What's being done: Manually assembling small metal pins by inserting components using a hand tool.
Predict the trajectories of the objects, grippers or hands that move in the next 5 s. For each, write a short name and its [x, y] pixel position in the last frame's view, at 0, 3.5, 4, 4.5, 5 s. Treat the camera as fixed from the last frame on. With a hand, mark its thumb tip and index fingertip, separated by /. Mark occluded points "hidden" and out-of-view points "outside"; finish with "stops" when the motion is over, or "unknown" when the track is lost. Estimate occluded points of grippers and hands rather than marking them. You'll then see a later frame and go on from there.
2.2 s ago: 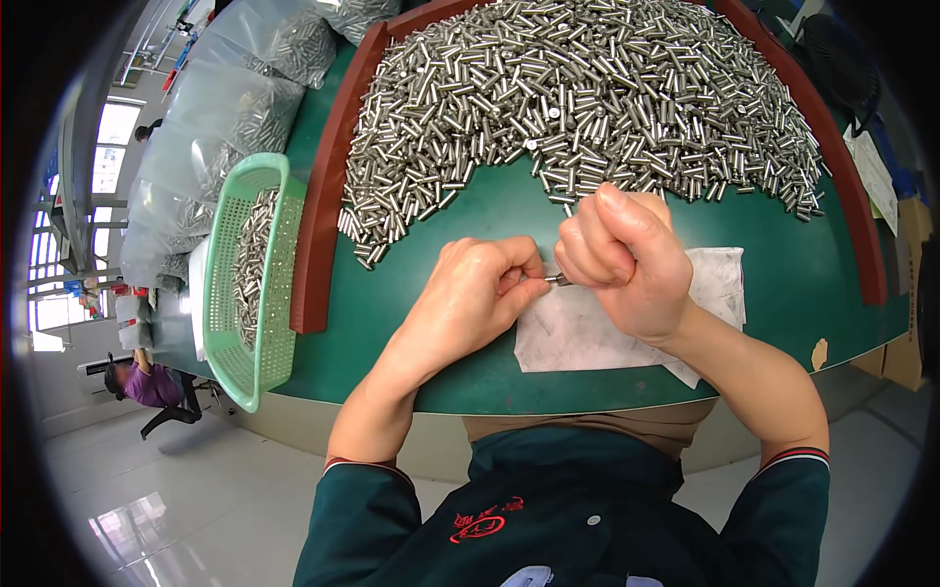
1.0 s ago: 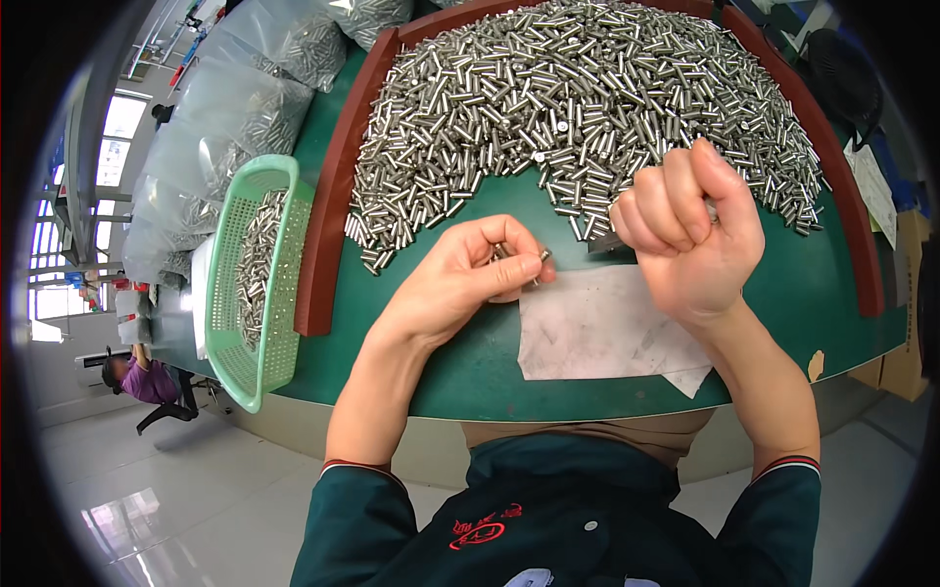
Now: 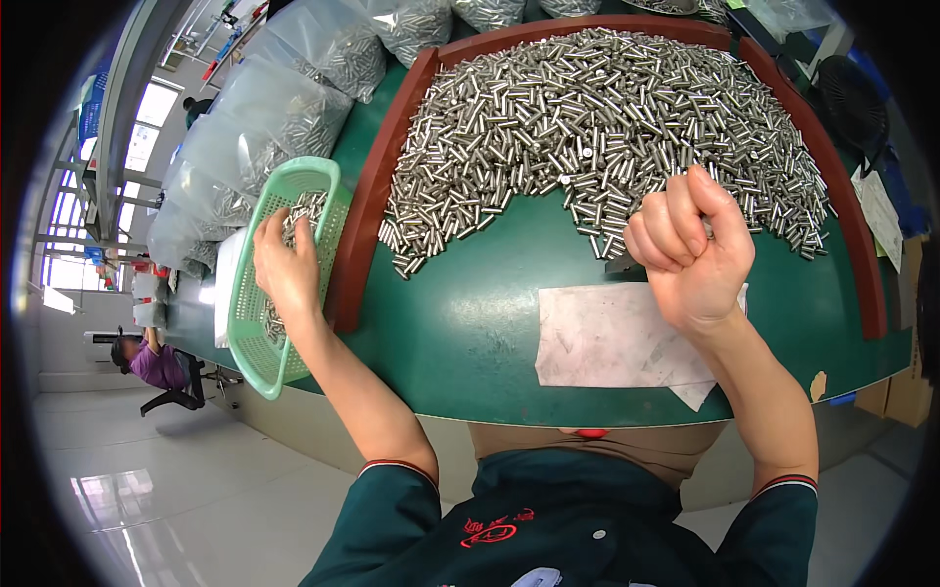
dark metal hand tool: [621, 266] [628, 266] [637, 259] [649, 245] [648, 252]
left hand: [291, 222]/[279, 212] [549, 246]/[559, 248] [522, 214]/[550, 233] [578, 252]/[585, 241] [571, 252]/[571, 243]
right hand: [694, 169]/[702, 245] [691, 173]/[700, 247] [704, 167]/[712, 240] [723, 150]/[726, 227] [718, 157]/[721, 233]

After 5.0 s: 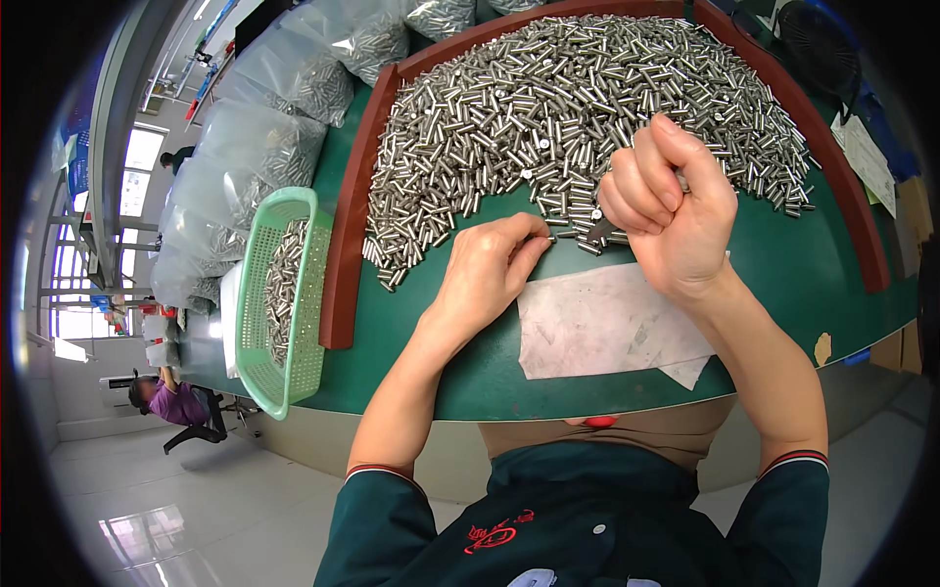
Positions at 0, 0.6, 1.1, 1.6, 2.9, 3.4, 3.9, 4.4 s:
dark metal hand tool: [601, 230] [561, 286] [557, 287] hidden [607, 220] [607, 221] [606, 222] [566, 284]
small metal pin: [548, 239] [553, 289] [553, 290] [553, 289] hidden hidden hidden hidden
small metal pin: hidden hidden hidden hidden [567, 234] [529, 219] [531, 223] [556, 288]
left hand: [540, 243]/[538, 234] [535, 296]/[525, 290] [537, 298]/[526, 290] [538, 298]/[524, 291] [572, 243]/[567, 225] [517, 218]/[519, 220] [528, 230]/[536, 229] [544, 297]/[531, 289]
right hand: [659, 119]/[677, 198] [578, 198]/[612, 269] [575, 201]/[610, 270] unknown

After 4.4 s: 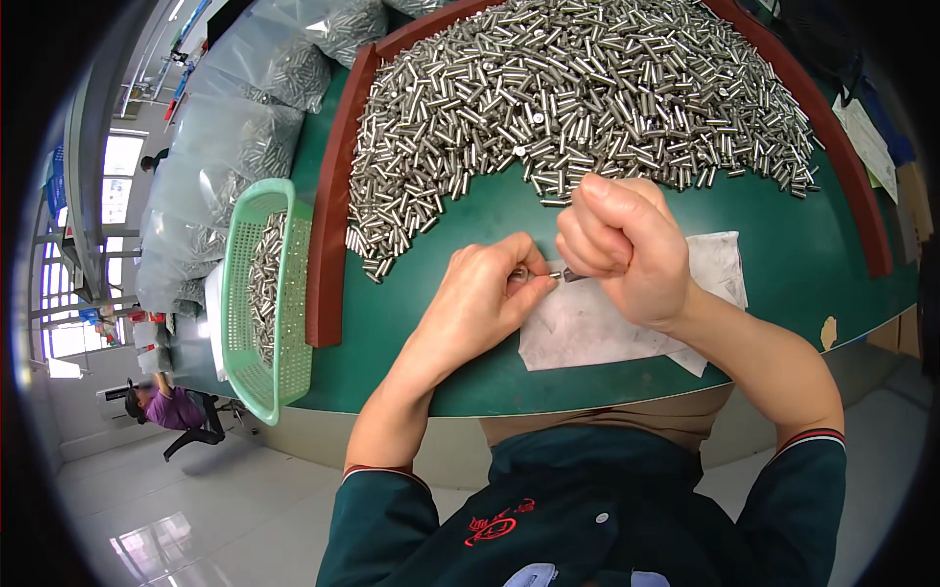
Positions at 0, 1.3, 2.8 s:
dark metal hand tool: [571, 274] [596, 226] [602, 226]
small metal pin: [555, 274] [536, 251] hidden
left hand: [542, 285]/[527, 277] [530, 261]/[521, 263] [501, 195]/[510, 200]
right hand: [586, 175]/[629, 251] [643, 106]/[673, 188] [646, 109]/[675, 190]

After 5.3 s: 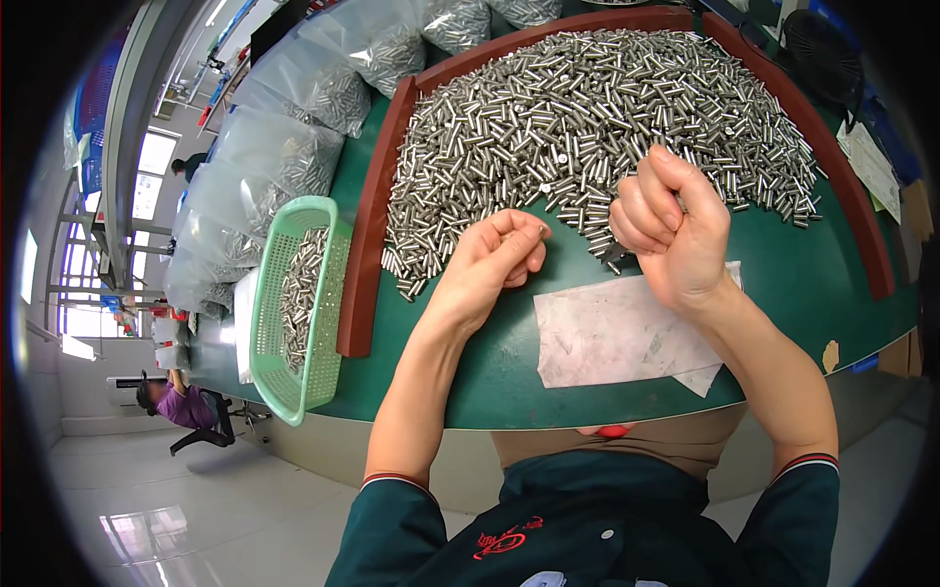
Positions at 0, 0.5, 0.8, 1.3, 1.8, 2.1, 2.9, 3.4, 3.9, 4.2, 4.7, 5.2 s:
dark metal hand tool: hidden [581, 294] [575, 296] [572, 299] [595, 265] [621, 232] [620, 240] [587, 288] [578, 290] [575, 290] stops
small metal pin: [542, 230] [566, 298] [567, 298] [565, 299] [560, 285] [520, 241] hidden hidden hidden hidden hidden hidden
small metal pin: hidden hidden hidden hidden hidden hidden [554, 234] [564, 293] stops
left hand: [535, 231]/[544, 238] [560, 306]/[543, 299] [558, 305]/[542, 298] [558, 305]/[540, 299] [557, 286]/[545, 289] [507, 227]/[527, 238] [541, 244]/[535, 236] [546, 299]/[540, 297] stops

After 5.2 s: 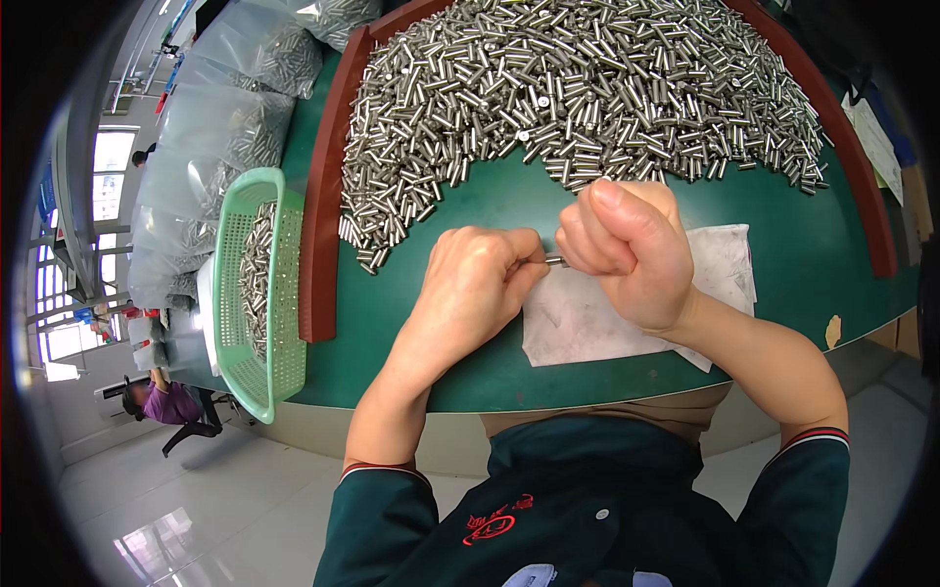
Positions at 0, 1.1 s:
dark metal hand tool: [567, 263] [613, 211]
small metal pin: [554, 260] [513, 195]
left hand: [537, 266]/[525, 262] [501, 199]/[516, 189]
right hand: [595, 182]/[632, 260] [674, 90]/[700, 172]

